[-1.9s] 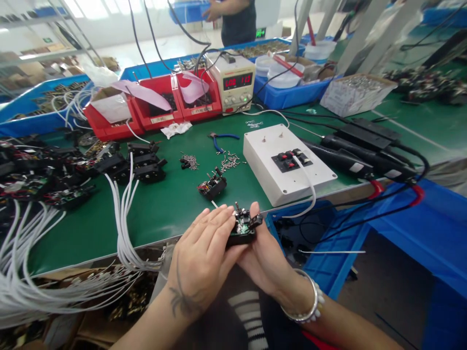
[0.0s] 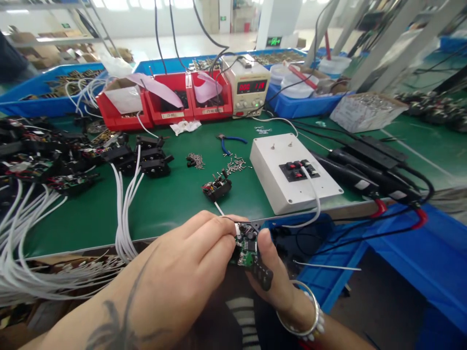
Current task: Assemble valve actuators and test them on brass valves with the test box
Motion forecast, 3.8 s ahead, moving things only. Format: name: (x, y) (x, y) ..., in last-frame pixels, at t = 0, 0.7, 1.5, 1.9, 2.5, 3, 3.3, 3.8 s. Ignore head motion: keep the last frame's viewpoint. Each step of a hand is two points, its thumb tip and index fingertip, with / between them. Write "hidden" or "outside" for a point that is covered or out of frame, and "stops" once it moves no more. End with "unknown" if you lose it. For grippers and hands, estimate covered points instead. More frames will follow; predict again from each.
black valve actuator with circuit board and white cable: (247, 247) (238, 248) (205, 213) (203, 212) (204, 218) stops
black electric screwdriver: (369, 170) (369, 170) hidden hidden (278, 167) (248, 151) (249, 150) (240, 146)
left hand: (230, 250)/(236, 251) (245, 275)/(233, 225) (211, 225)/(195, 202) (213, 224)/(195, 198) (207, 228)/(196, 205) stops

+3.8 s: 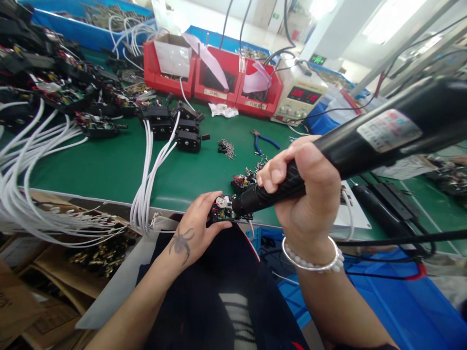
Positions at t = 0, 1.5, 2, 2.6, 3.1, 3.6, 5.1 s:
black valve actuator with circuit board and white cable: (223, 209) (176, 103) (162, 111) stops
black valve actuator with circuit board and white cable: (101, 125) (101, 125) (91, 117) (182, 214) (270, 238) (265, 230) (281, 243)
black electric screwdriver: (343, 154) hidden hidden (421, 218) stops
left hand: (228, 219)/(224, 193) (185, 98)/(167, 83) (116, 112)/(100, 101) (153, 227)/(140, 179) (269, 254)/(260, 204) (229, 158)/(226, 160) (283, 254)/(287, 252)

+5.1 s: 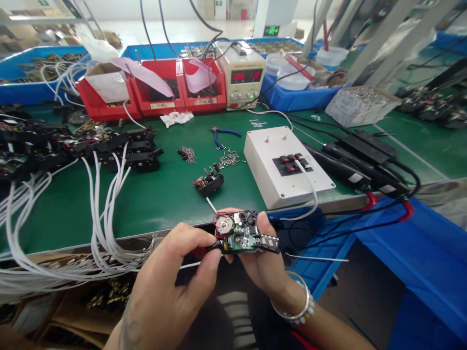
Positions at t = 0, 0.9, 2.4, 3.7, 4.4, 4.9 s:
black valve actuator with circuit board and white cable: (239, 232) (235, 232) (242, 241) (237, 247) (198, 230) (200, 224)
left hand: (218, 247)/(222, 243) (236, 249)/(229, 226) (223, 245)/(229, 259) (217, 256)/(229, 258) (209, 239)/(192, 215) unknown
right hand: (259, 209)/(220, 219) (260, 215)/(214, 219) (260, 215)/(216, 223) (257, 227)/(217, 220) (340, 199)/(316, 202) (398, 182)/(388, 186)

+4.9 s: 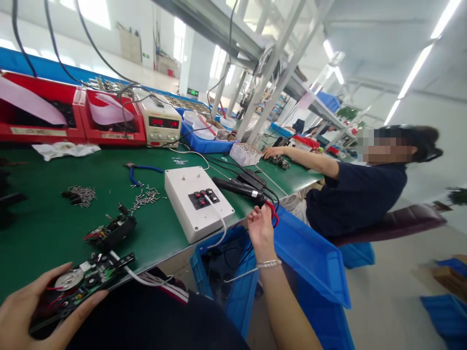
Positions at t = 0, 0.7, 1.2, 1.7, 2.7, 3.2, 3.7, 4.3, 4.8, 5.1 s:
black valve actuator with circuit board and white cable: (89, 293) (95, 281) (94, 274) (93, 275) outside outside outside hidden hidden hidden
black valve actuator with circuit board and white cable: hidden hidden hidden hidden hidden hidden hidden (103, 310) (126, 293) (128, 294)
black electric screwdriver: (244, 188) (268, 159) (125, 189) (89, 191) hidden hidden (233, 198) stops
right hand: (263, 201)/(260, 203) (208, 157)/(216, 163) (54, 185)/(94, 204) outside/(65, 224) unknown

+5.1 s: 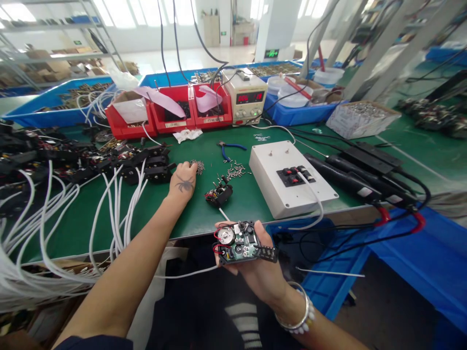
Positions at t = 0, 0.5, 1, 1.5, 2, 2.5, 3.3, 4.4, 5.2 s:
black valve actuator with circuit board and white cable: (239, 243) (240, 239) (235, 246) (233, 247) (235, 249) (239, 230) (241, 235) (243, 242) (212, 218)
left hand: (202, 175)/(197, 170) (193, 175)/(192, 171) (220, 257)/(226, 252) (219, 263)/(223, 254) (222, 250)/(228, 248) (229, 217)/(223, 203) (213, 177)/(210, 176) (232, 275)/(256, 256) (215, 222)/(204, 206)
right hand: (249, 222)/(219, 228) (259, 215)/(221, 227) (257, 226)/(216, 224) (254, 225)/(214, 224) (253, 229)/(212, 229) (266, 215)/(224, 226) (264, 216)/(222, 230) (265, 222)/(218, 220) (401, 201)/(414, 203)

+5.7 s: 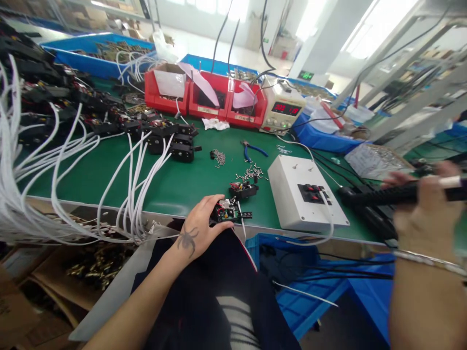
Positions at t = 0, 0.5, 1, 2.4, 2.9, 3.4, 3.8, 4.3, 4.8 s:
black valve actuator with circuit board and white cable: (228, 211) (227, 213) (227, 214) (144, 105) hidden hidden hidden hidden hidden
black valve actuator with circuit board and white cable: hidden hidden hidden hidden (96, 122) (78, 121) (262, 228) (271, 231) (268, 236)
black electric screwdriver: (412, 193) (370, 193) (319, 168) (407, 214) stops
left hand: (230, 220)/(225, 198) (229, 222)/(225, 200) (230, 223)/(225, 200) (151, 97)/(144, 97) (116, 124)/(104, 117) (57, 123)/(68, 102) (245, 240)/(243, 205) (226, 169)/(224, 168) (210, 166)/(207, 163)
right hand: (400, 178)/(410, 174) (373, 144)/(346, 168) (287, 154)/(285, 170) unknown

